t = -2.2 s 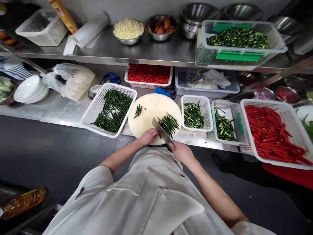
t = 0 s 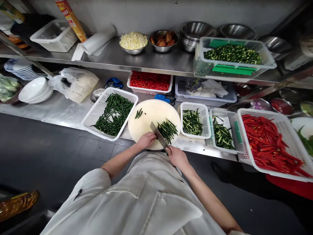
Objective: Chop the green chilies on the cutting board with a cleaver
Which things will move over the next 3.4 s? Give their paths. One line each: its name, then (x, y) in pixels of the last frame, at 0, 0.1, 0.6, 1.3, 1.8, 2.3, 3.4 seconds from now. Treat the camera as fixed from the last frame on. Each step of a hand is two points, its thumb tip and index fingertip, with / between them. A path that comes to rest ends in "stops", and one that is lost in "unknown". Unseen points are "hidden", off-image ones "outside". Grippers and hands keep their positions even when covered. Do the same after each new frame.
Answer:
steel cleaver: (159, 136) (160, 137) (156, 134) (160, 135) (154, 123) (165, 141) (157, 121)
left hand: (154, 138)/(157, 138) (156, 139)/(159, 139) (142, 117)/(143, 117) (157, 140)/(159, 139) (152, 136)/(154, 136) (146, 129)/(149, 128) (153, 133)/(155, 133)
right hand: (168, 149)/(169, 152) (167, 147)/(168, 151) (164, 145)/(165, 149) (169, 148)/(171, 152) (160, 134)/(161, 137) (174, 152)/(173, 157) (163, 132)/(162, 134)

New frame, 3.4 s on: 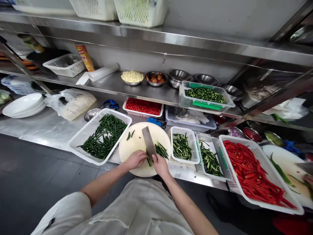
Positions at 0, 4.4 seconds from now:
steel cleaver: (149, 143) (154, 153)
left hand: (144, 156)/(147, 156) (152, 156)/(154, 155)
right hand: (154, 155)/(153, 158) (160, 164)/(160, 165)

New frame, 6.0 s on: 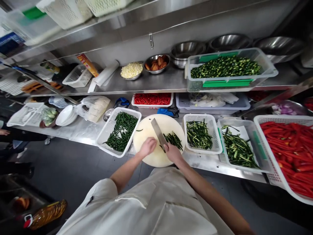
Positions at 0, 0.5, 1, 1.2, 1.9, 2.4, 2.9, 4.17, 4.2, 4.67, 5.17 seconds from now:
steel cleaver: (158, 133) (161, 143) (156, 137) (158, 132) (185, 151) (171, 151) (213, 135) (217, 146) (218, 147) (191, 151) (179, 145)
pile of sliced green chilies: (173, 140) (173, 140) (173, 140) (173, 140) (169, 140) (165, 133) (212, 125) hidden hidden hidden hidden
left hand: (154, 143)/(157, 141) (156, 151)/(160, 149) (158, 150)/(161, 149) (158, 151)/(161, 149) (179, 153)/(178, 140) (168, 138)/(167, 134) (207, 128)/(206, 123) (162, 134)/(164, 133) (156, 134)/(158, 133) (130, 127)/(123, 124) (131, 120)/(128, 116)
right hand: (165, 145)/(166, 148) (169, 153)/(170, 157) (163, 147)/(164, 150) (166, 142)/(167, 146) (189, 163)/(191, 170) (168, 151)/(171, 156) (214, 145)/(213, 151) (220, 161)/(221, 169) (219, 161)/(220, 169) (195, 166)/(197, 172) (185, 158)/(186, 159)

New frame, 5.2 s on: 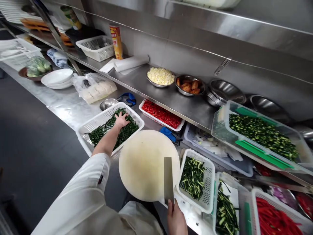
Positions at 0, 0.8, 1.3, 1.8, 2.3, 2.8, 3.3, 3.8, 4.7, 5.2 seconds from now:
steel cleaver: (168, 180) (169, 174) (165, 169) (165, 170) (175, 166) (161, 167) (164, 171) (169, 187) (166, 177) (169, 188)
handful of whole green chilies: hidden hidden (119, 119) (136, 136) (160, 161) (152, 154) (145, 152) (141, 151) stops
left hand: (129, 122)/(127, 117) (128, 131)/(127, 122) (120, 123)/(120, 115) unknown
right hand: (170, 200)/(169, 199) (169, 188)/(170, 189) (168, 189)/(167, 186) (172, 188)/(168, 189) (179, 184)/(176, 187) (162, 178)/(161, 178) (167, 195)/(165, 196) (175, 217)/(171, 219) (174, 202)/(171, 205) (180, 214)/(179, 219)

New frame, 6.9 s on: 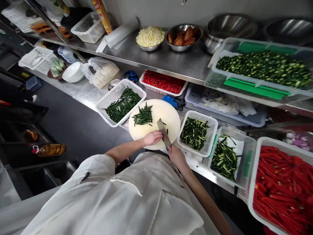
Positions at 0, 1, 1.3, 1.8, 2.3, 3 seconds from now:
steel cleaver: (164, 134) (167, 142) (164, 133) (170, 140) (167, 141) (163, 131)
left hand: (161, 140)/(164, 139) (159, 140)/(162, 139) (158, 138)/(162, 137) (156, 134)/(159, 132) (160, 143)/(163, 142) (159, 140)/(162, 140)
right hand: (170, 148)/(170, 151) (175, 156)/(176, 160) (170, 146)/(169, 149) (175, 153)/(175, 158) (174, 155)/(175, 159) (169, 143)/(169, 146)

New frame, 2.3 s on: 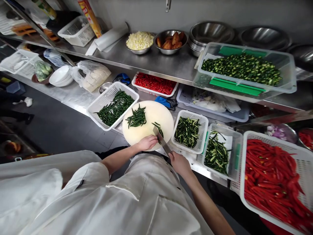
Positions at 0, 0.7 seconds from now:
steel cleaver: (162, 140) (158, 130)
right hand: (170, 154)/(170, 158) (164, 142)/(165, 146)

